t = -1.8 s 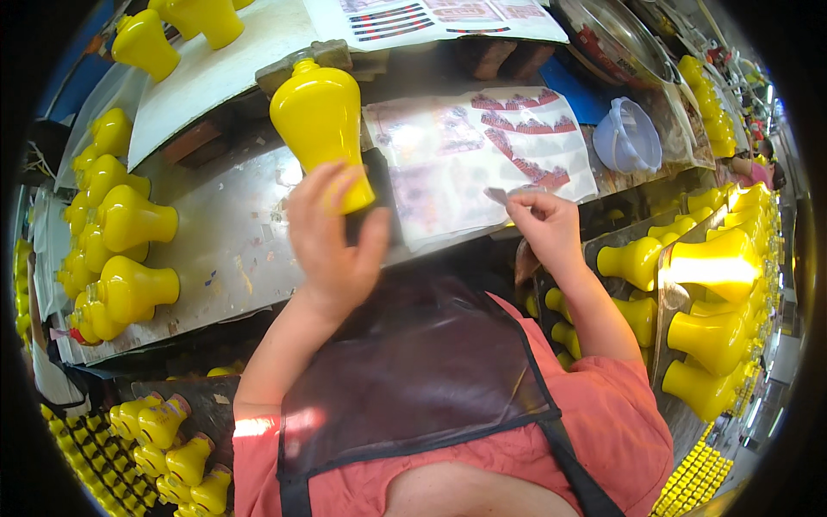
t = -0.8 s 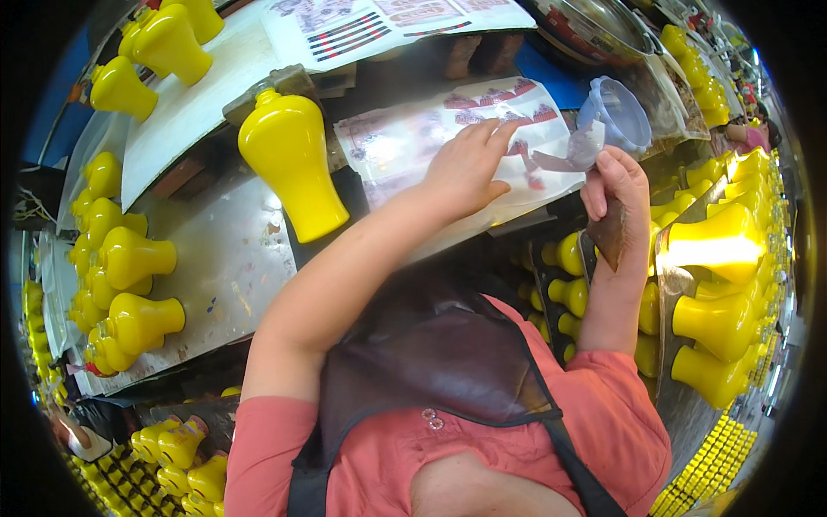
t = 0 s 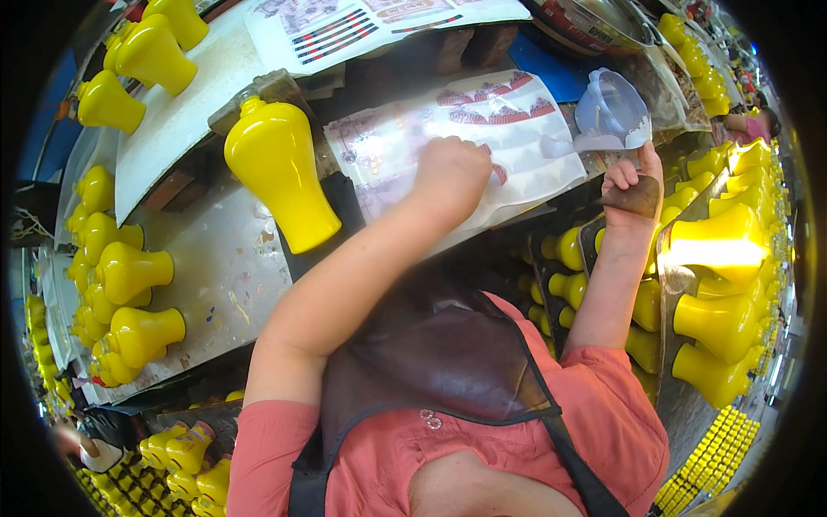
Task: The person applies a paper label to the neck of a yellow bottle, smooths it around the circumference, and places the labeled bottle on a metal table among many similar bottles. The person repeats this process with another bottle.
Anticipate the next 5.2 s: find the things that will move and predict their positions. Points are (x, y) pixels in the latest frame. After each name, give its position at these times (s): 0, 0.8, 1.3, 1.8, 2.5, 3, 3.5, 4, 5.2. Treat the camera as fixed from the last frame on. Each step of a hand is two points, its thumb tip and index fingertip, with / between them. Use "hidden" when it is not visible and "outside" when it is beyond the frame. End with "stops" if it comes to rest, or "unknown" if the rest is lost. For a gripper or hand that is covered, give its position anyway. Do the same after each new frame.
red patterned label strip: (607, 142) (403, 156) (296, 232) (309, 264) (326, 236) (332, 225) stops
flat brown scraper: (633, 198) (465, 283) (440, 258) (422, 286) (453, 221) (436, 217) (384, 244) (386, 245) (391, 257)
left hand: (487, 171)/(479, 167) (409, 180)/(399, 126) (246, 212)/(243, 180) (265, 258)/(252, 225) (281, 246)/(266, 230) (291, 241)/(269, 222) (324, 227)/(275, 194) (319, 227)/(278, 193) (304, 222)/(273, 188)
right hand: (646, 142)/(635, 135) (443, 170)/(414, 144) (364, 242)/(362, 236) (350, 279)/(327, 263) (384, 196)/(383, 195) (384, 177)/(380, 165) (320, 199)/(334, 132) (315, 204)/(335, 136) (340, 210)/(342, 153)

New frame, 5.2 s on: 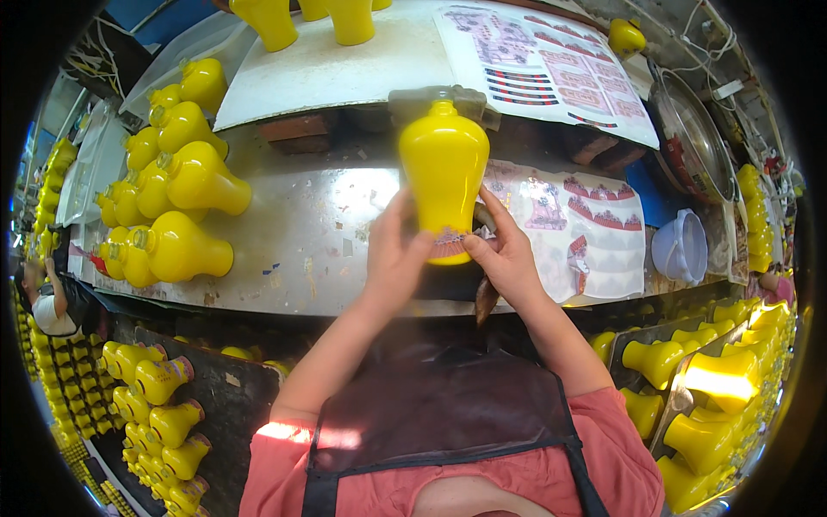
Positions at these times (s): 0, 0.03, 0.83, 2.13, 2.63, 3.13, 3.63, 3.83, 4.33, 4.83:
flat brown scraper: (486, 297) (486, 297) (484, 303) (486, 302) (492, 301) (487, 303) (487, 237) (463, 206) (446, 212) (448, 235)
left hand: (426, 231)/(407, 186) (426, 231)/(406, 186) (416, 229)/(409, 182) (431, 233)/(410, 190) (428, 231)/(409, 185) (435, 239)/(413, 190) (449, 254)/(411, 185) (448, 252)/(411, 185) (446, 254)/(407, 190) (441, 281)/(422, 234)
right hand: (464, 237)/(479, 188) (464, 238)/(479, 189) (464, 236)/(480, 186) (465, 238)/(483, 187) (468, 236)/(484, 186) (463, 240)/(485, 188) (490, 227)/(488, 206) (474, 218)/(471, 200) (463, 234)/(449, 216) (466, 245)/(465, 232)

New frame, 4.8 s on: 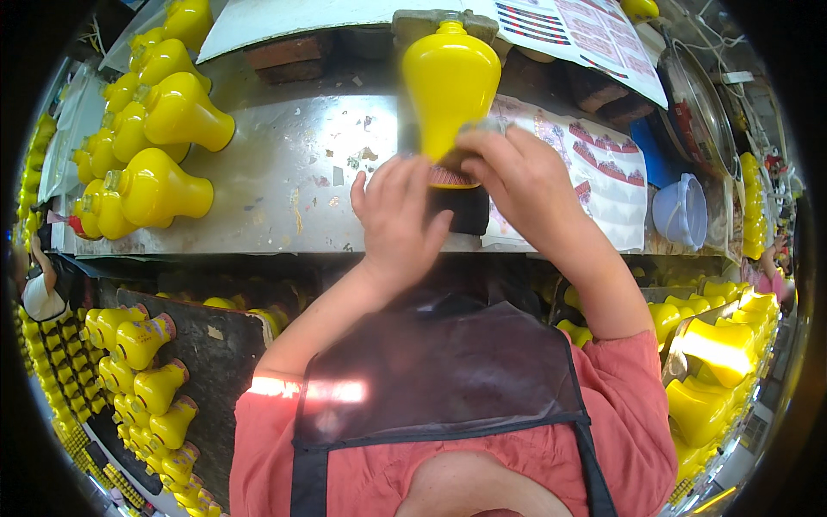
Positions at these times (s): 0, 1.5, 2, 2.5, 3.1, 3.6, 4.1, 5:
red patterned label strip: (448, 174) (449, 171) (457, 170) (456, 170) (463, 164) (466, 164) (468, 165) (475, 167)
flat brown scraper: (455, 159) (483, 166) (473, 277) (473, 237) (481, 234) (486, 234) (486, 235) (499, 235)
left hand: (441, 215)/(423, 160) (441, 222)/(417, 165) (447, 219)/(423, 163) (449, 220)/(425, 162) (451, 209)/(421, 155) (451, 200)/(419, 144) (454, 199)/(426, 142) (453, 188)/(443, 127)
right hand: (473, 171)/(473, 155) (492, 155)/(486, 145) (474, 219)/(490, 162) (448, 181)/(491, 104) (469, 176)/(498, 108) (466, 171)/(485, 109) (463, 167)/(484, 111) (477, 183)/(501, 110)

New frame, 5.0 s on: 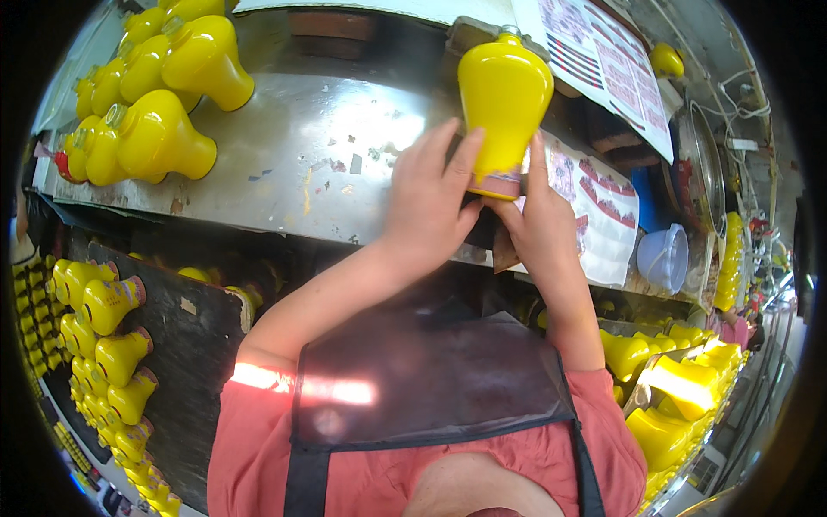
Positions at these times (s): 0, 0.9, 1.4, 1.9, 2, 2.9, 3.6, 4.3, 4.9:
yellow bottle: (503, 111) (489, 110) stops
red patterned label strip: (498, 184) (477, 185) (486, 184) (485, 184) (485, 183) (473, 178) (477, 181) stops
left hand: (471, 198)/(480, 140) (457, 182)/(448, 121) (475, 180)/(449, 123) (486, 175)/(449, 107) (487, 177)/(448, 106) (467, 187)/(459, 117) (468, 170)/(455, 116) stops
right hand: (493, 198)/(530, 135) (473, 198)/(510, 178) (505, 179)/(501, 188) (498, 179)/(496, 188) (498, 179)/(495, 186) (521, 182)/(508, 170) (487, 176)/(497, 141) (493, 171)/(494, 138) (506, 193)/(500, 163)

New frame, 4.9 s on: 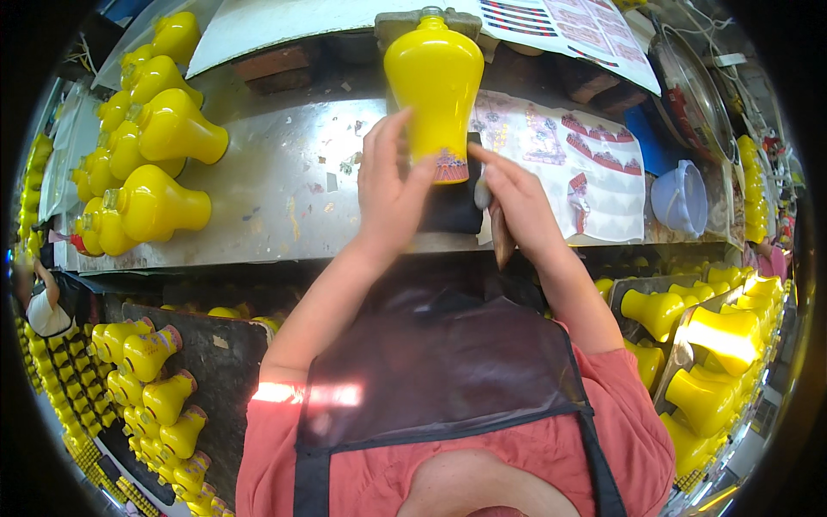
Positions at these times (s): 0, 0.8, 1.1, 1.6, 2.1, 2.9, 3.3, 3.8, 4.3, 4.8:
flat brown scraper: (500, 235) (463, 266) (462, 265) (470, 263) (499, 247) (488, 212) (499, 226) (487, 233) stops
left hand: (431, 157)/(404, 111) (423, 169)/(405, 120) (433, 169)/(407, 122) (432, 181)/(404, 120) (434, 186)/(418, 131) (431, 166)/(400, 120) (444, 187)/(407, 118) (422, 163)/(393, 106) stops
right hand: (481, 173)/(471, 144) (468, 208)/(462, 146) (467, 209)/(450, 149) (471, 204)/(467, 144) (467, 181)/(462, 139) (451, 138)/(470, 130) (473, 149)/(461, 136) (450, 159)/(458, 129) stops

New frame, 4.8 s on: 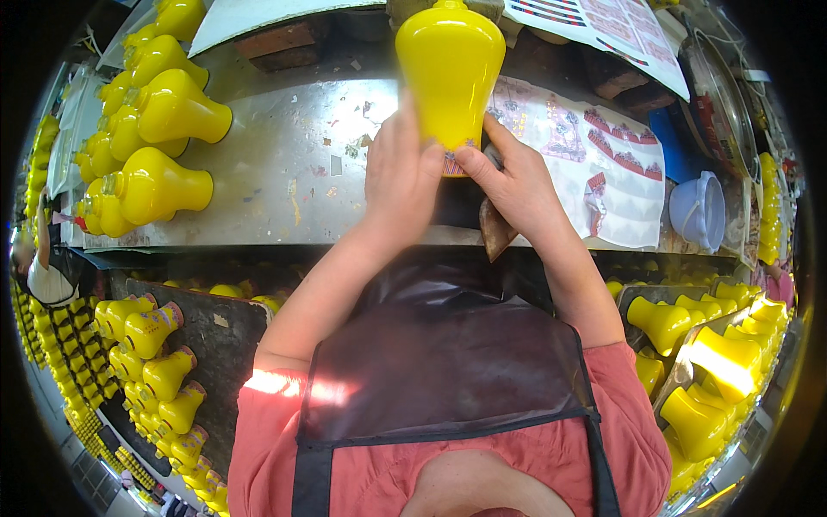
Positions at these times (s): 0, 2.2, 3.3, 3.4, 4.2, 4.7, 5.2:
flat brown scraper: (496, 229) (492, 140) (475, 191) (487, 189) (477, 110) (499, 127) (485, 189)
left hand: (437, 151)/(406, 88) (453, 173)/(414, 103) (442, 161)/(443, 91) (443, 160)/(437, 88) (450, 160)/(420, 92) (457, 165)/(430, 78) (442, 160)/(424, 77)
right hand: (456, 150)/(474, 117) (488, 157)/(484, 126) (486, 168)/(493, 152) (487, 164)/(494, 151) (472, 125)/(470, 100) (489, 140)/(494, 115) (490, 160)/(493, 155)

